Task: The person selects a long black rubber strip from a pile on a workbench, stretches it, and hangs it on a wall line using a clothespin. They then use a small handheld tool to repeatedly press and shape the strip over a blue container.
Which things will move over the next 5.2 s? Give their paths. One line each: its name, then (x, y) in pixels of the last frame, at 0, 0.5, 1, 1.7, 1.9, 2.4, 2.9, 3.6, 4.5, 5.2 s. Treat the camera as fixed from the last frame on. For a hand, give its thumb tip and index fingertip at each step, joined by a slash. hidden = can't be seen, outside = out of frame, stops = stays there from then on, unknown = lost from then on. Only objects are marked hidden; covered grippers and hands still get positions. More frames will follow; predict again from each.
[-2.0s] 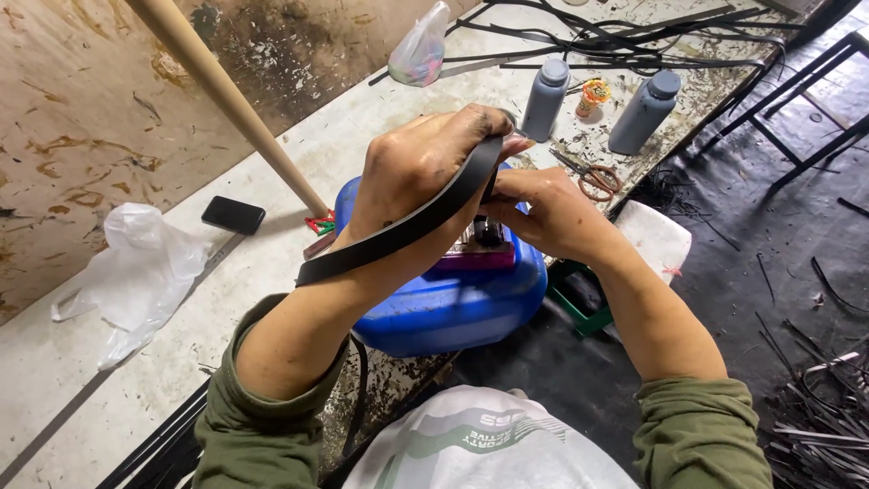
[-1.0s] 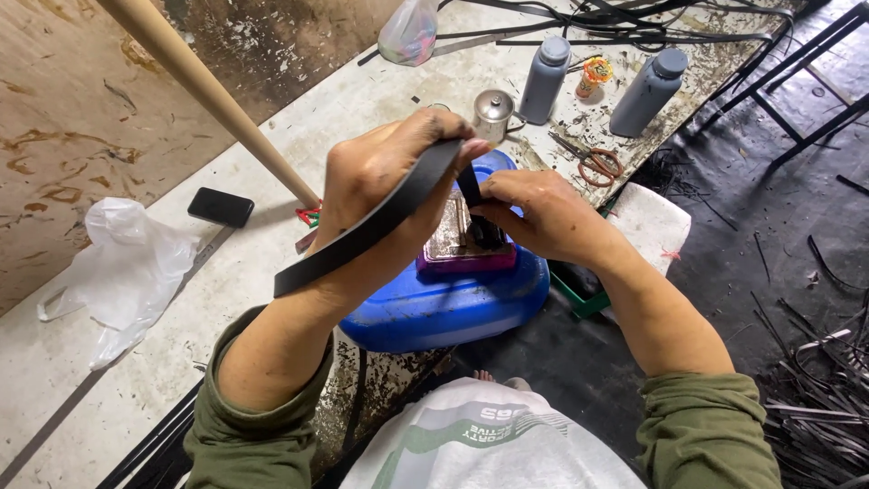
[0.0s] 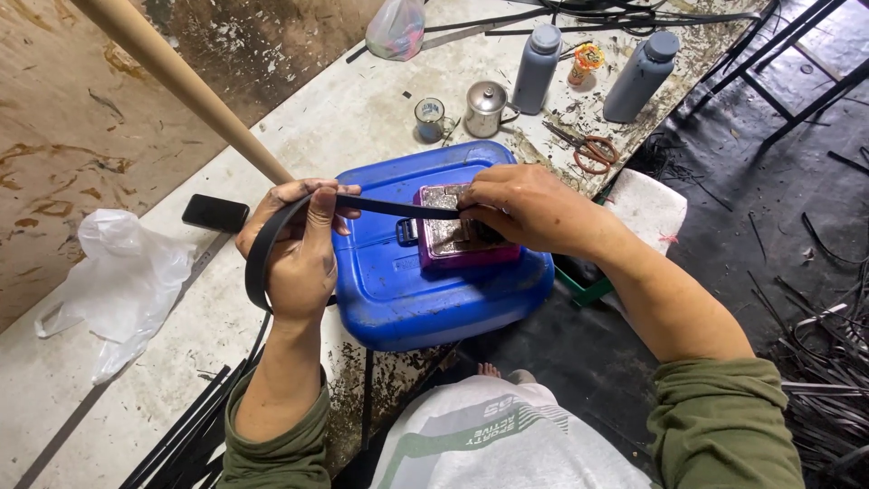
long black rubber strip: (267, 234) (276, 241) (289, 259) (383, 197) (387, 197) (386, 211) (393, 217) (434, 213) (471, 211) (435, 223)
left hand: (324, 181)/(332, 184) (318, 200)/(331, 201) (334, 230)/(367, 250) (375, 233)/(373, 205) (366, 215)/(369, 197) (360, 214)/(365, 215) (370, 219)/(374, 217) (407, 217)/(411, 214) (446, 217)/(447, 214) (411, 240)/(418, 226)
right hand: (468, 211)/(468, 212) (469, 211)/(471, 211) (477, 210)/(480, 213) (485, 209)/(483, 206) (485, 207)/(482, 205) (485, 207)/(482, 205) (492, 205)/(496, 207) (522, 209)/(533, 210) (512, 206)/(516, 201) (491, 210)/(502, 212)

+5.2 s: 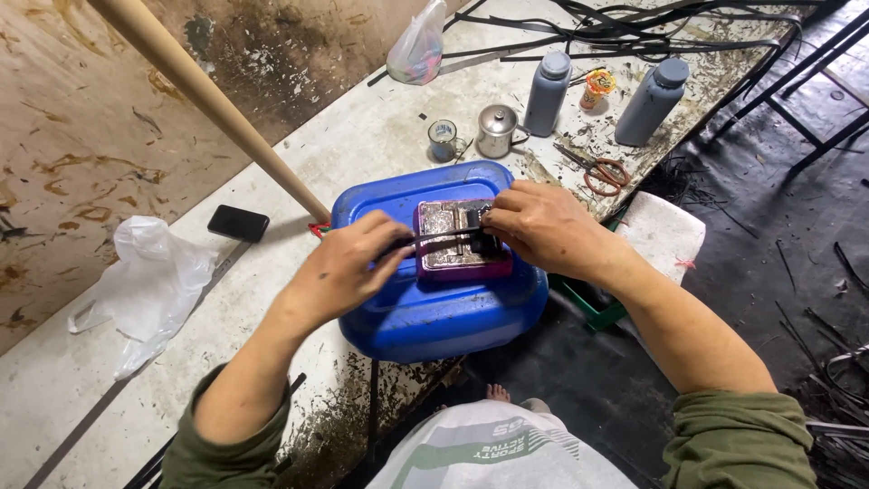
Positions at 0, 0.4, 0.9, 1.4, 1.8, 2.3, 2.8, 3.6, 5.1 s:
long black rubber strip: (432, 236) (426, 233) (457, 231) (484, 229) (475, 230) (423, 231) (463, 227) (487, 225) (496, 223)
left hand: (408, 251)/(415, 238) (393, 239)/(396, 237) (424, 235)/(425, 236) (458, 234)/(455, 236) (461, 238)/(460, 230) (380, 235)/(384, 232) (416, 229)/(421, 226) (460, 226)/(464, 224) (450, 223)/(453, 220)
right hand: (486, 225)/(498, 228) (496, 226)/(509, 229) (525, 229)/(536, 232) (520, 228)/(522, 223) (489, 229)/(497, 228) (490, 228)/(503, 230) (523, 230)/(534, 232) (516, 231)/(522, 226) (548, 228)/(559, 230)

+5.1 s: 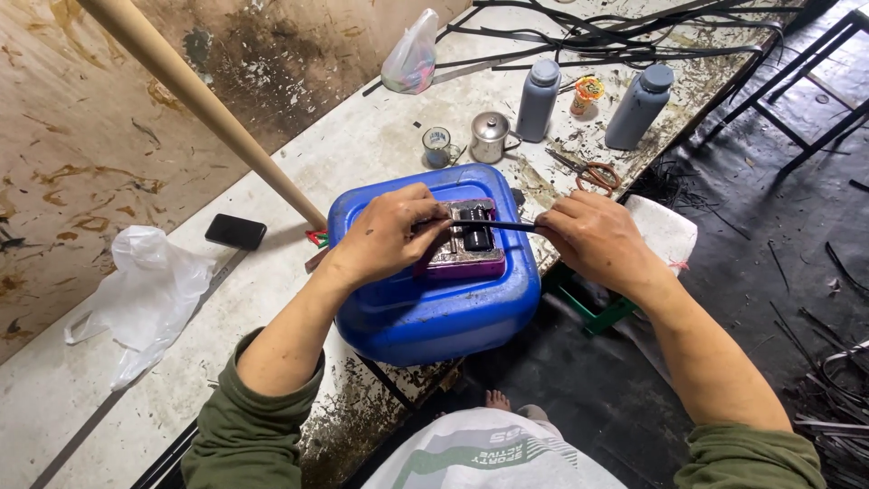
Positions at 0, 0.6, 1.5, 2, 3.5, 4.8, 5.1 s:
long black rubber strip: (489, 224) (486, 221) (470, 220) (503, 221) (448, 218) (509, 218) (519, 220)
left hand: (443, 224)/(446, 222) (465, 226)/(467, 220) (418, 225)/(419, 220) (452, 222)/(454, 217) (398, 226)/(397, 219) (454, 218)/(455, 215) (462, 216)/(462, 213)
right hand: (539, 228)/(550, 230) (499, 224)/(507, 221) (514, 221)/(532, 226) (549, 225)/(564, 228) (487, 215)/(499, 220) (554, 224)/(569, 230) (558, 236)/(570, 232)

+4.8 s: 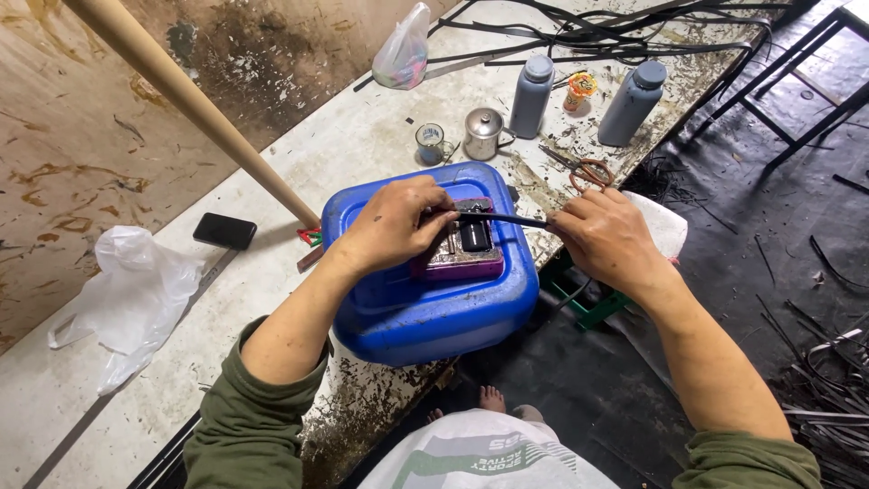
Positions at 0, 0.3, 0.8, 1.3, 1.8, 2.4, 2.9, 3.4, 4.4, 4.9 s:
long black rubber strip: (506, 217) (517, 219) (475, 215) (444, 217) (482, 216) (518, 221) (473, 212) (453, 216) (523, 221) (471, 213)
left hand: (451, 217)/(452, 214) (459, 216)/(459, 212) (462, 220)/(461, 215) (378, 217)/(378, 214) (417, 215)/(416, 213) (452, 218)/(453, 213) (461, 217)/(461, 216) (378, 218)/(378, 214) (452, 218)/(450, 216) (455, 219)/(454, 218)
right hand: (551, 223)/(566, 229) (555, 234)/(567, 231) (477, 216)/(486, 216) (477, 216)/(489, 220) (513, 216)/(522, 220) (549, 223)/(556, 227) (477, 219)/(482, 216) (475, 213)/(484, 215) (547, 223)/(558, 226) (476, 216)/(484, 216)

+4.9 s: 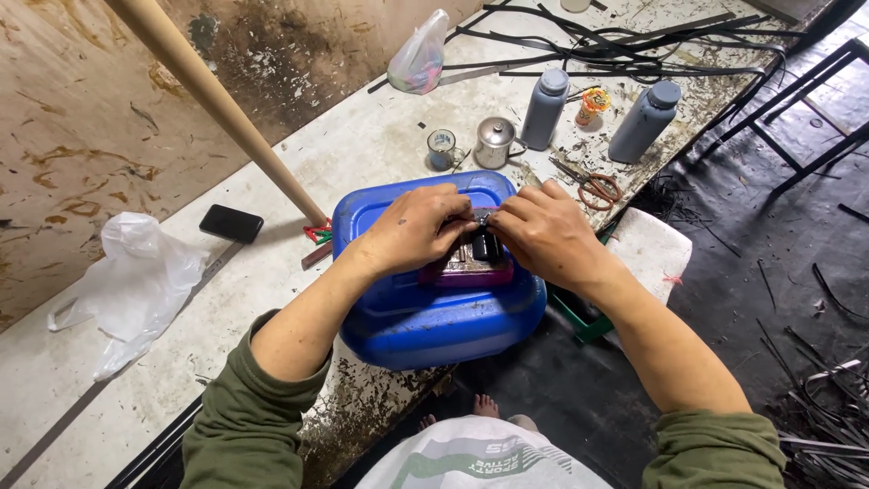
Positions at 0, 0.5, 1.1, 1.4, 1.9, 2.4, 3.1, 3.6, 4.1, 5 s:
long black rubber strip: (485, 221) (478, 227) (525, 231) (535, 233) (493, 227) (493, 228) (544, 227) (615, 292) (645, 281) (649, 271)
left hand: (469, 226)/(467, 225) (411, 222)/(406, 220) (460, 226)/(451, 223) (471, 229)/(463, 222) (479, 229)/(473, 227) (424, 231)/(421, 227) (471, 231)/(473, 227) (498, 226)/(500, 224) (507, 222)/(508, 224) (520, 220)/(523, 215)
right hand: (489, 224)/(498, 225) (497, 224)/(507, 226) (543, 229)/(552, 235) (554, 232)/(565, 240) (501, 229)/(504, 224) (509, 225)/(517, 228) (563, 224)/(571, 231) (594, 221)/(602, 227) (633, 193)/(630, 211) (639, 171)/(645, 200)

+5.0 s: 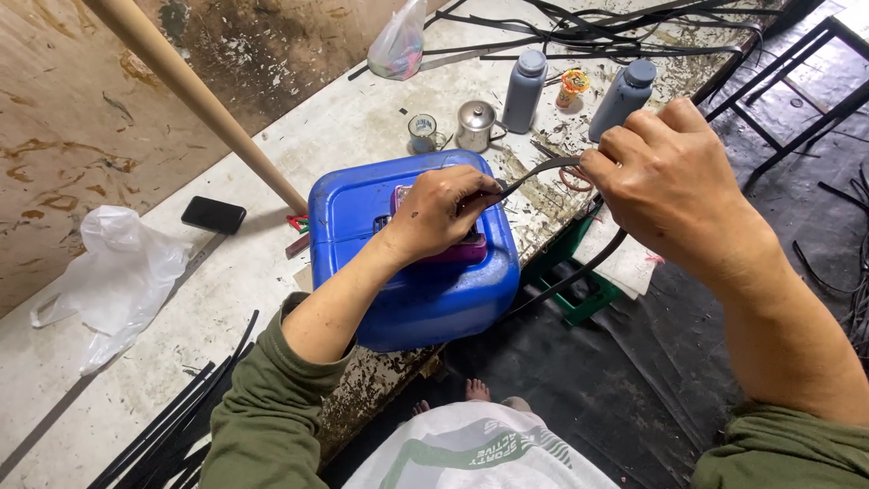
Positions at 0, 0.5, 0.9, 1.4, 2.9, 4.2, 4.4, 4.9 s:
long black rubber strip: (618, 242) (658, 251) (592, 253) (537, 384) outside outside outside outside
left hand: (494, 198)/(497, 193) (512, 184)/(512, 187) (538, 283)/(526, 286) (485, 368)/(489, 370) outside outside outside outside
right hand: (604, 144)/(612, 172) (630, 155)/(652, 178) (602, 258)/(602, 266) (541, 398)/(542, 387) outside/(417, 444) (488, 450)/(482, 444) (488, 464)/(486, 454) (473, 467)/(474, 457)

